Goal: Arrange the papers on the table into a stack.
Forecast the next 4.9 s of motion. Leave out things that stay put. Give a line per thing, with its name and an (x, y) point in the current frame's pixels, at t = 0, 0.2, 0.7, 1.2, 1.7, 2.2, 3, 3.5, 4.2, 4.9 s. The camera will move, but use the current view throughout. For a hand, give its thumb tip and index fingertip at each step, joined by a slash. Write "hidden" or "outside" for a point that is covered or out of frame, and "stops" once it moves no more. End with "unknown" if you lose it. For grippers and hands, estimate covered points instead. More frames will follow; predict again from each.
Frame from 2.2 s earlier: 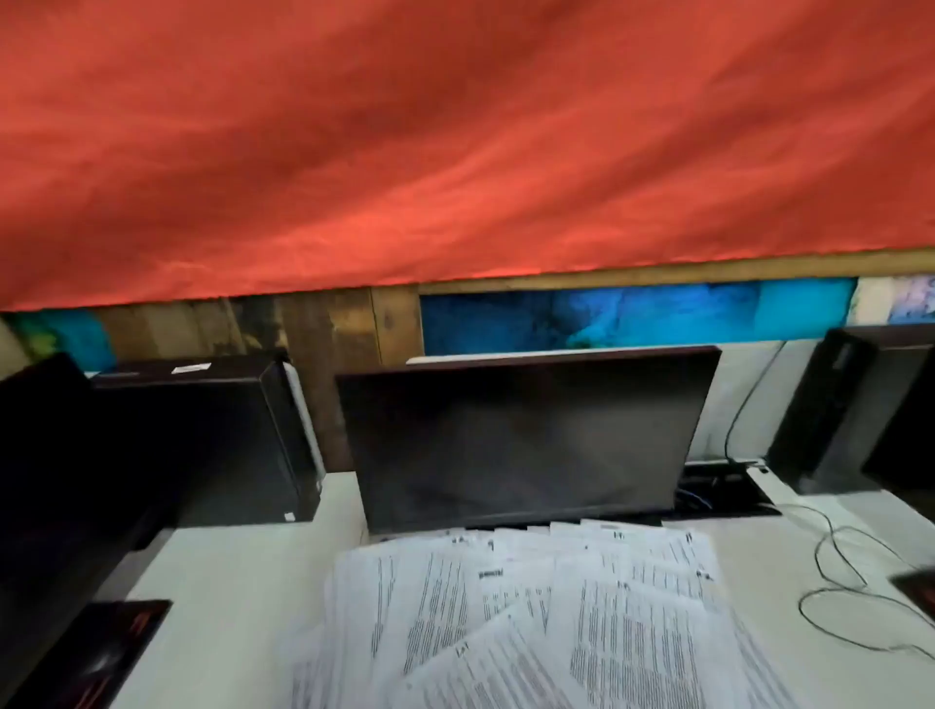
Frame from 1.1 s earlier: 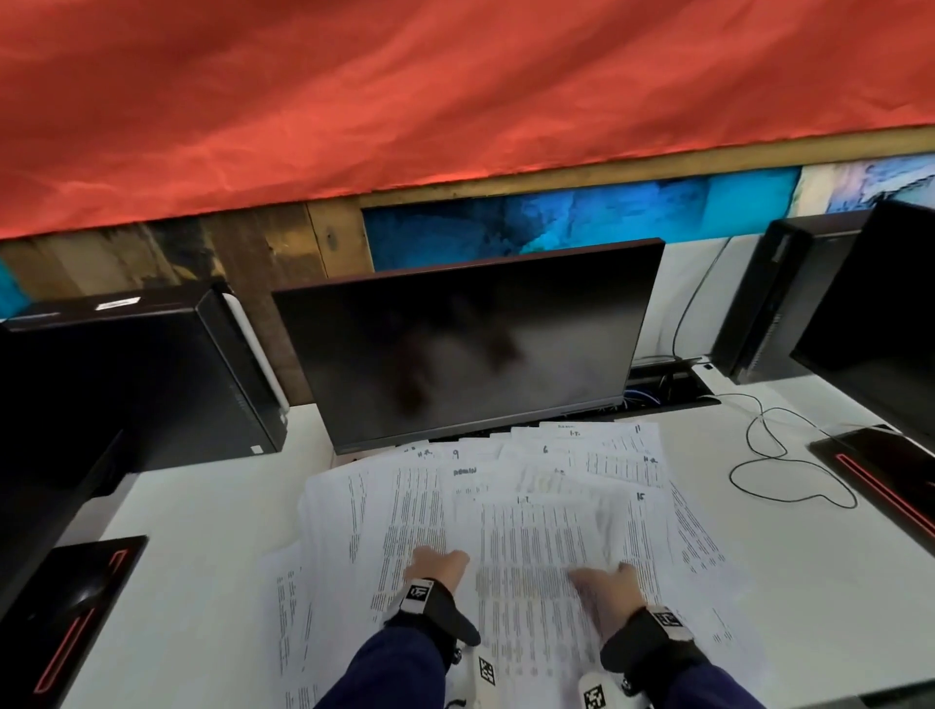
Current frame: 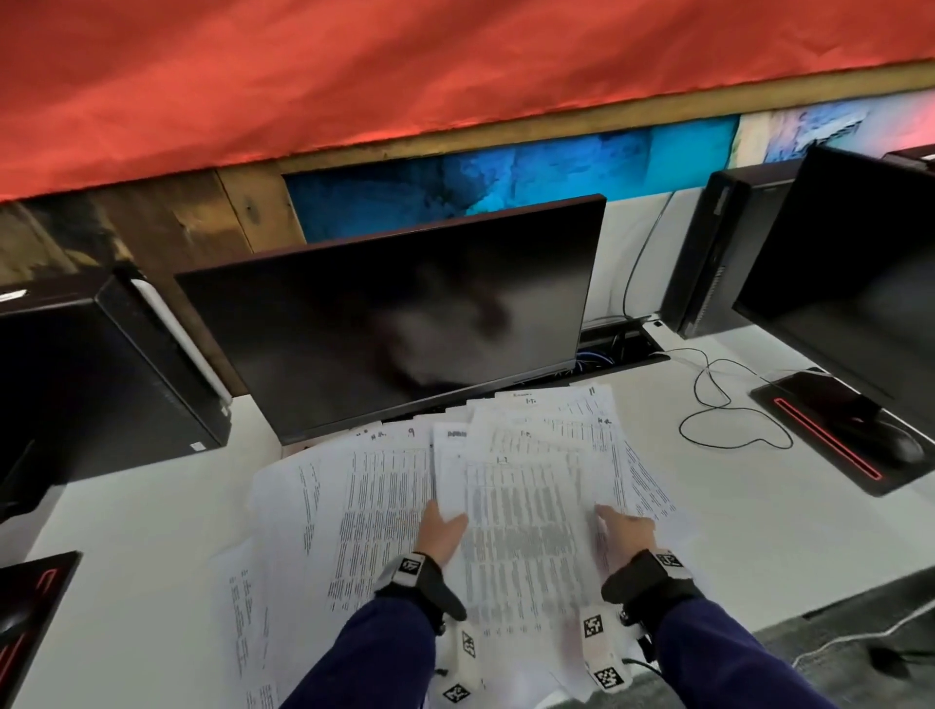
bunch of printed papers: (523, 544) (536, 547) (442, 492) (391, 559) (459, 532) (514, 543) (457, 420) (445, 421) (444, 426) (429, 453)
left hand: (463, 521)/(448, 504) (490, 522)/(462, 496) (378, 503)/(371, 478) (335, 572)/(308, 562) (351, 543)/(353, 547) (456, 547)/(458, 554) (408, 427)/(381, 411) (385, 419)/(361, 399) (355, 409)/(293, 385) (328, 417)/(330, 433)
right hand: (586, 507)/(611, 528) (590, 539)/(607, 522) (574, 488)/(564, 492) (419, 531)/(450, 531) (521, 505)/(512, 490) (563, 501)/(567, 478) (496, 411)/(511, 382) (484, 397)/(487, 368) (511, 414)/(507, 389) (506, 421)/(510, 373)

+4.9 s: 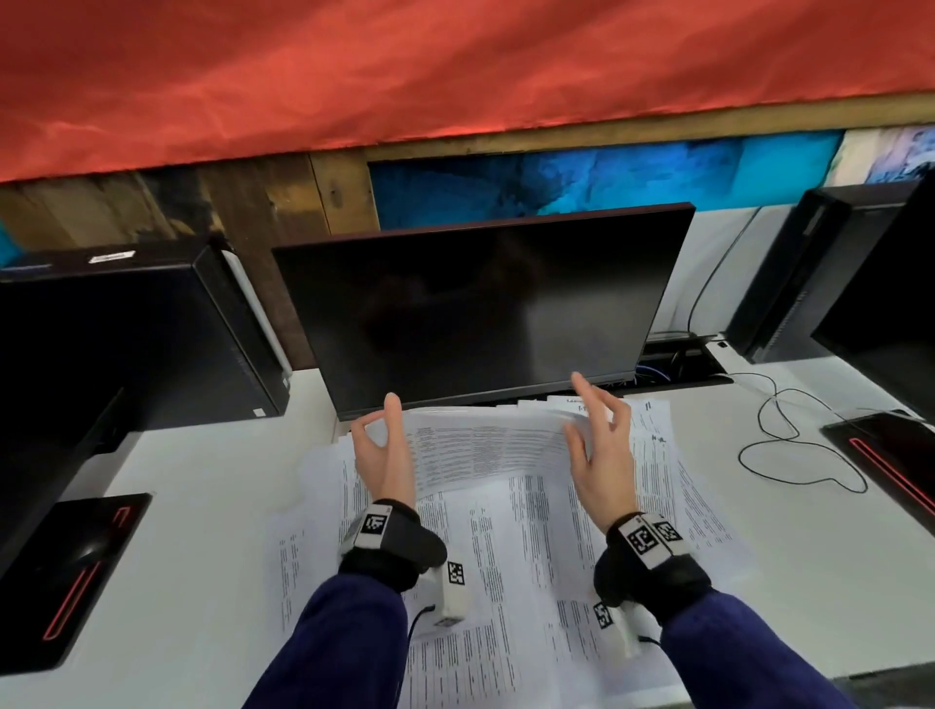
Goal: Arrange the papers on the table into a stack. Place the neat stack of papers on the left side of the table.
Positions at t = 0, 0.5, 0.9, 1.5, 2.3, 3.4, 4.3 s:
bunch of printed papers: (485, 446) (487, 447) (460, 443) (489, 410) (458, 433) (188, 608) (163, 615)
bunch of printed papers: (374, 513) (374, 513) (374, 513) (374, 513) (374, 513) (374, 513) (286, 587)
left hand: (395, 398)/(393, 414) (388, 399)/(391, 392) (518, 422)/(533, 399) (418, 406)/(389, 384) (402, 469)/(395, 446) (108, 635)/(99, 618) (331, 540)/(324, 531)
right hand: (567, 424)/(577, 376) (580, 434)/(568, 412) (578, 417)/(571, 391) (533, 401)/(529, 383) (526, 412)/(530, 375) (408, 601)/(408, 550) (499, 553)/(492, 547)

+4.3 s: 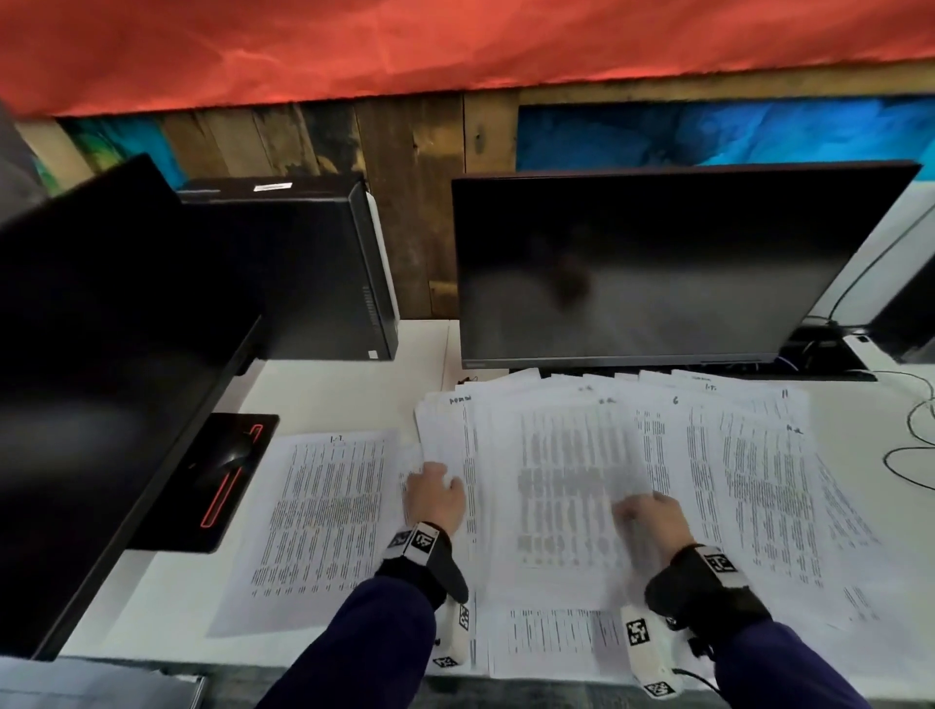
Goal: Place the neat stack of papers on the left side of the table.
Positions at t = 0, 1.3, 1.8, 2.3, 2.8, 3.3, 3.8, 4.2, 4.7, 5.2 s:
bunch of printed papers: (562, 490) (549, 466) (593, 367) (600, 405) (604, 411) (578, 415) (567, 429) (574, 432) (595, 398) (577, 409)
left hand: (454, 479)/(443, 471) (475, 462)/(436, 449) (537, 395)/(501, 363) (534, 401)/(504, 368) (580, 350)/(595, 352) (515, 377)/(482, 354) (487, 349)/(478, 369) (494, 357)/(498, 358) (560, 359)/(571, 346) (517, 399)/(504, 381)
right hand: (623, 516)/(612, 510) (606, 497)/(597, 470) (657, 400)/(655, 382) (663, 382)/(680, 366) (643, 371)/(642, 361) (650, 424)/(661, 396) (643, 425)/(654, 377) (662, 419)/(656, 404) (668, 442)/(732, 416) (616, 399)/(625, 384)

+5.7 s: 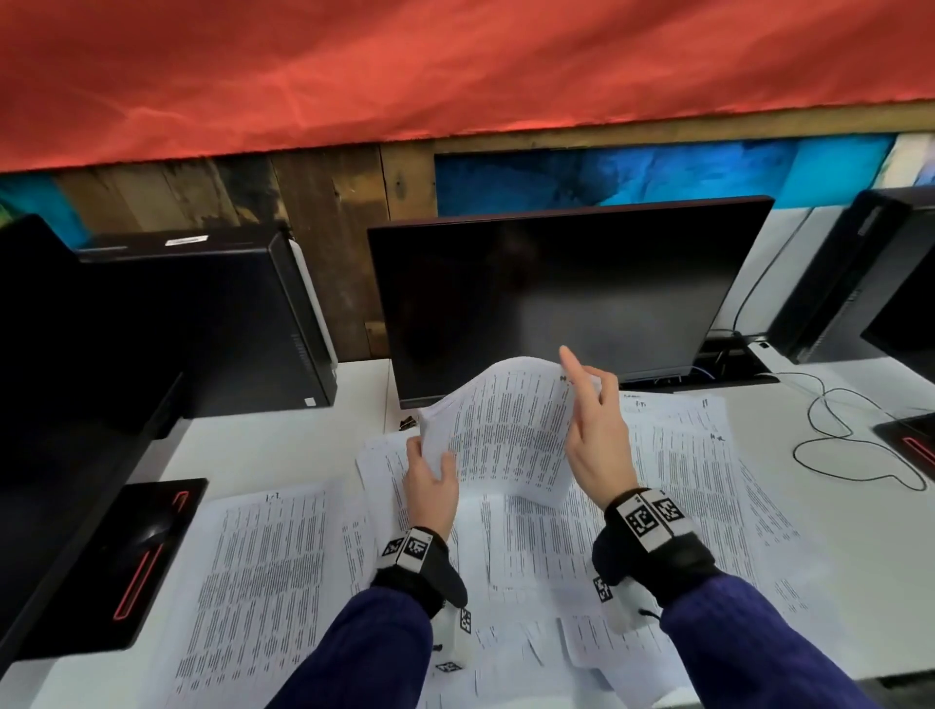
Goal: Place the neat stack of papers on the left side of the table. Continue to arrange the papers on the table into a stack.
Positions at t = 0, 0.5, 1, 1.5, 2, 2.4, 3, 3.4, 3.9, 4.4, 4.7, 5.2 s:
bunch of printed papers: (504, 434) (467, 458) (261, 577) (246, 585) stops
bunch of printed papers: (544, 534) (544, 534) (544, 534) (538, 508) (507, 499) (461, 517) (435, 505) (472, 506) (390, 478) (580, 525) (577, 523) (486, 518)
left hand: (447, 451)/(431, 434) (404, 482)/(394, 458) (191, 619)/(185, 601) (395, 518)/(387, 512) (464, 538)/(464, 529) (421, 537)/(389, 542) (372, 544)/(348, 517) (425, 554)/(403, 526) (358, 550)/(339, 518) (486, 536)/(463, 546) (467, 527)/(457, 531) (401, 545)/(376, 549)
right hand: (579, 412)/(569, 347) (542, 430)/(544, 418) (507, 545)/(511, 526) (614, 531)/(643, 512) (584, 526)/(587, 518) (608, 524)/(625, 515) (645, 554)/(681, 530) (630, 546)/(664, 531) (615, 569)/(644, 524) (612, 514)/(625, 532) (619, 548)/(613, 533) (519, 533)/(527, 518)

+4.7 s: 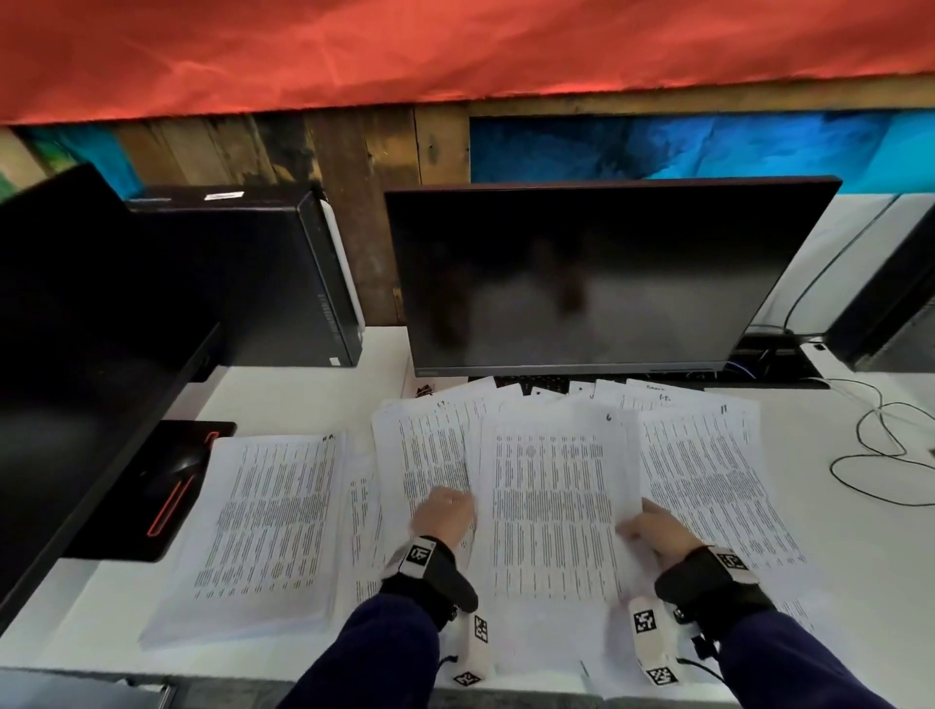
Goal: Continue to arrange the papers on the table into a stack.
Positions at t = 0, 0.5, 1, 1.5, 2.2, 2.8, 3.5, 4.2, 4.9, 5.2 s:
bunch of printed papers: (552, 507) (473, 496) (488, 491) (489, 388) (473, 419) (500, 406) (483, 432) (523, 418) (486, 424) (482, 424)
left hand: (466, 498)/(457, 500) (403, 506)/(380, 507) (428, 475)/(404, 476) (441, 398)/(404, 363) (418, 386)/(411, 360) (420, 384)/(384, 359) (406, 371)/(402, 390) (499, 396)/(517, 379) (439, 422)/(419, 407) (437, 419)/(422, 405)
right hand: (618, 539)/(615, 523) (518, 510)/(529, 497) (555, 502)/(543, 473) (534, 416)/(538, 379) (542, 384)/(588, 334) (582, 415)/(581, 400) (580, 441)/(568, 380) (601, 432)/(659, 393) (539, 407)/(557, 391) (550, 395)/(541, 341)

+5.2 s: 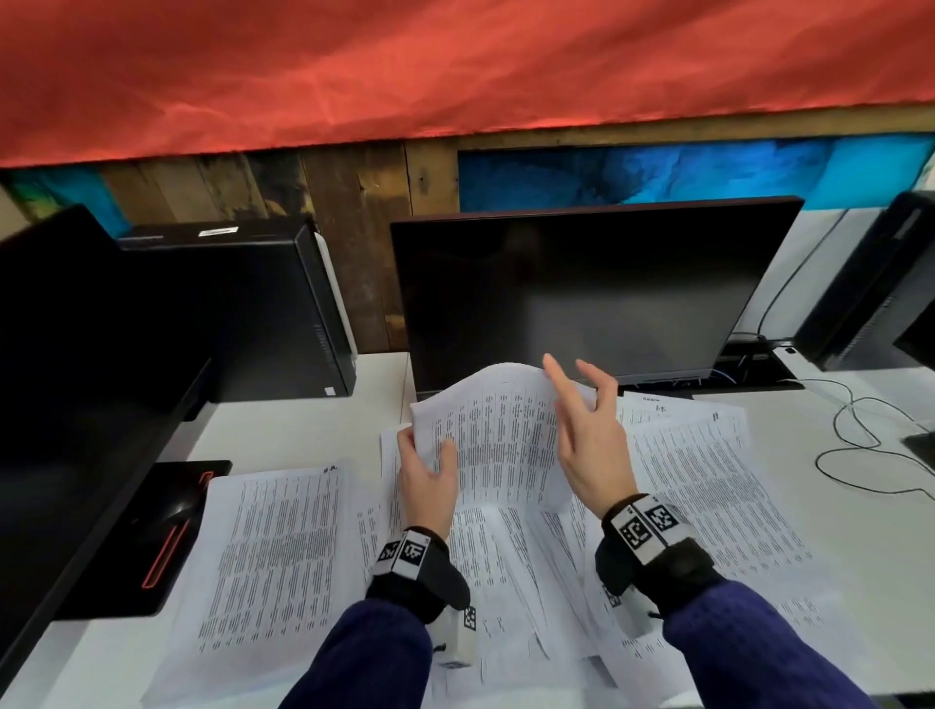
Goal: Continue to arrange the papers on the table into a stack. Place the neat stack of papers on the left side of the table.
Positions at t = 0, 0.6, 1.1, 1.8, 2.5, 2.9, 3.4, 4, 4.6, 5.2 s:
bunch of printed papers: (500, 441) (506, 450) (298, 544) (267, 565) (279, 565) stops
bunch of printed papers: (709, 494) (709, 494) (709, 494) (709, 494) (724, 487) (746, 474) (736, 476) (678, 372) (648, 407) (656, 416)
left hand: (449, 440)/(433, 428) (441, 476)/(423, 455) (243, 585)/(253, 562) (303, 549)/(265, 511) (531, 524)/(479, 517) (563, 513)/(543, 514) (544, 508)/(507, 477) (502, 426)/(449, 399) (483, 421)/(459, 398) (488, 391)/(438, 357)
right hand: (562, 410)/(550, 357) (558, 436)/(557, 413) (543, 536)/(548, 514) (569, 526)/(570, 513) (740, 522)/(785, 522) (707, 539)/(742, 509) (695, 510)/(741, 479) (611, 421)/(608, 403) (600, 390)/(604, 376) (635, 398)/(624, 389)

